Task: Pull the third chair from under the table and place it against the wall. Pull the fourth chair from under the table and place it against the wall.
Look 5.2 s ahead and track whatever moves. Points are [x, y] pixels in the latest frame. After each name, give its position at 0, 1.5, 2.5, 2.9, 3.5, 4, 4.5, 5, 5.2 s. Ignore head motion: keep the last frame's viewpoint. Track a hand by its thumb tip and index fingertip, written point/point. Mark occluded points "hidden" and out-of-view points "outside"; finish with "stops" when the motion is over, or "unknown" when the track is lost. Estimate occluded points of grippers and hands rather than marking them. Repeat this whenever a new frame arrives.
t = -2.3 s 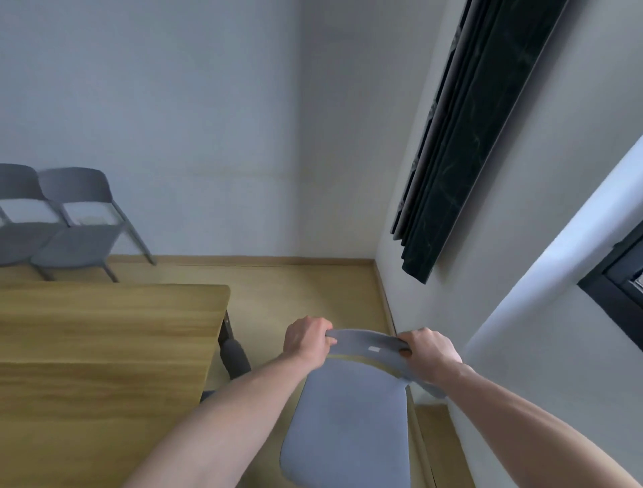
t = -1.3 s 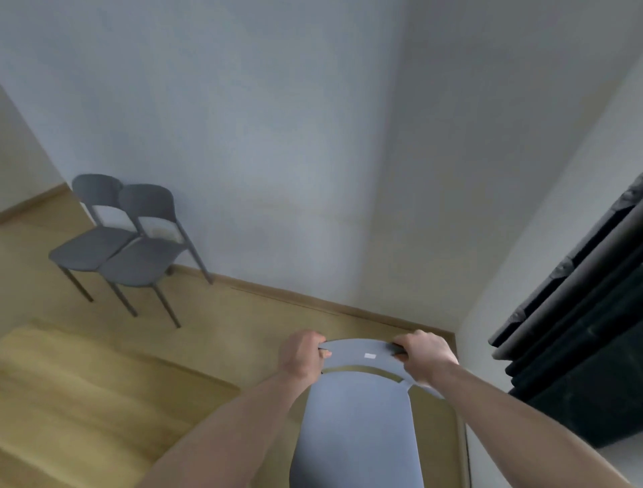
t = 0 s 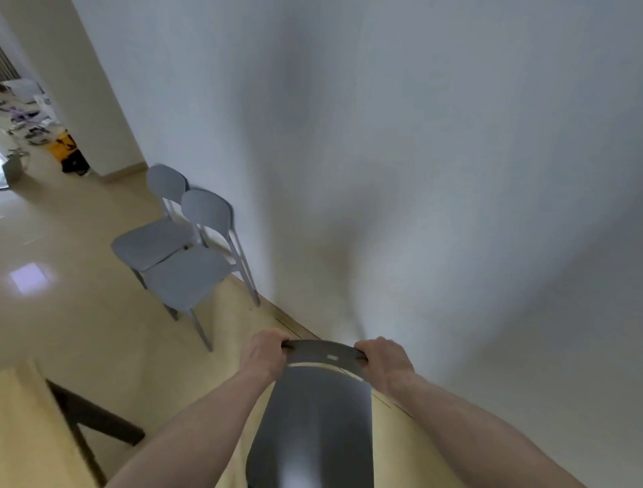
grey plastic chair with white sticker: [320, 394] [256, 326] [252, 309] [260, 307] [258, 304] [255, 302] [247, 297] stops
left hand: [281, 348]/[286, 355] [229, 246]/[231, 250] [238, 222]/[233, 221] [243, 221]/[246, 221] [232, 216]/[235, 215] [235, 214]/[238, 217] [234, 238]/[244, 232] [266, 258]/[277, 265] [300, 292]/[314, 295]
right hand: [366, 358]/[364, 365] [272, 261]/[268, 265] [271, 238]/[269, 241] [293, 250]/[288, 249] [290, 245]/[286, 244] [287, 245]/[287, 245] [265, 250]/[280, 241] [296, 290]/[313, 284] [318, 339]/[339, 335]

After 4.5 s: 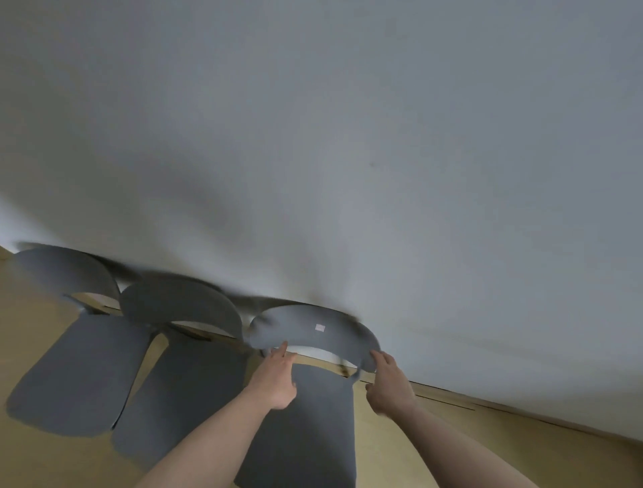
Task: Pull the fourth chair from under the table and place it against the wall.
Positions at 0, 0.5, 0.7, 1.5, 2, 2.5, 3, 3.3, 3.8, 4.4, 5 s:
left hand: [294, 378]/[296, 350] [410, 427]/[418, 418] [522, 484]/[523, 461] outside outside unknown
right hand: [370, 387]/[374, 351] [512, 482]/[512, 441] outside outside outside unknown

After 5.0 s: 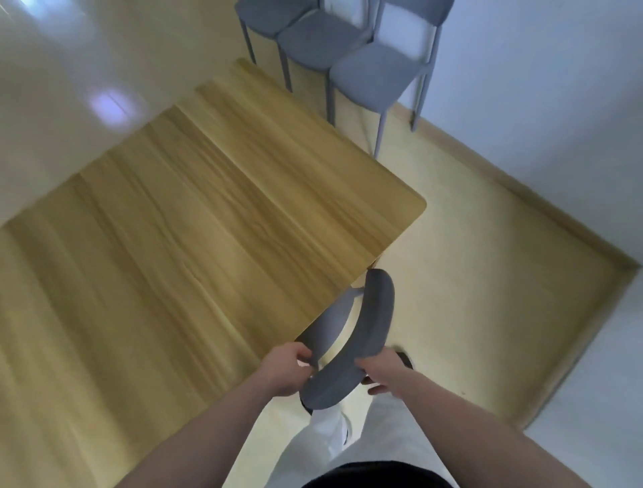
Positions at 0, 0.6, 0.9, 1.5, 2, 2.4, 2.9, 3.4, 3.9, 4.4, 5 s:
plain grey plastic chair: [342, 332] [353, 341] [378, 355] [447, 385] [514, 365] [550, 334] [602, 237] [613, 150] [555, 92] [515, 92] [503, 82]
left hand: [311, 367]/[310, 353] [329, 390]/[329, 372] [356, 397]/[354, 375] [450, 363]/[455, 326] [554, 294]/[566, 278] [589, 237]/[575, 242] outside/[639, 131] outside/[639, 45] outside outside outside
right hand: [358, 363]/[361, 360] [394, 393]/[393, 395] [457, 405]/[447, 401] [558, 421]/[551, 420] outside outside outside outside outside [608, 24]/[598, 32] [595, 9]/[596, 12]

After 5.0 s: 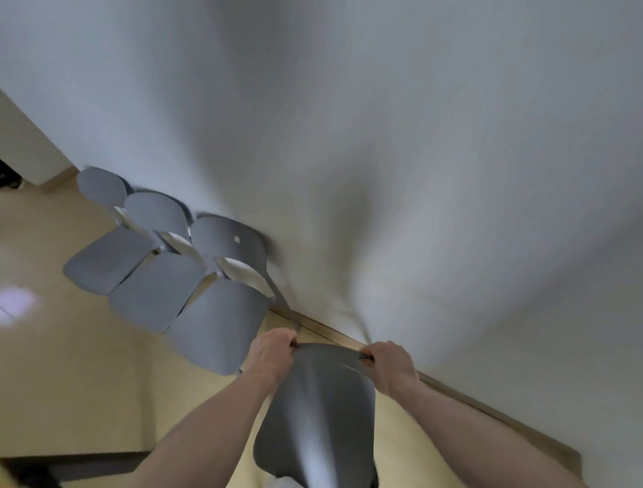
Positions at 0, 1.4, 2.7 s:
plain grey plastic chair: [321, 394] [304, 327] [303, 305]
left hand: [289, 346]/[292, 348] [285, 286]/[292, 287] [285, 246]/[291, 250]
right hand: [368, 357]/[368, 369] [357, 309]/[358, 311] [359, 287]/[359, 277]

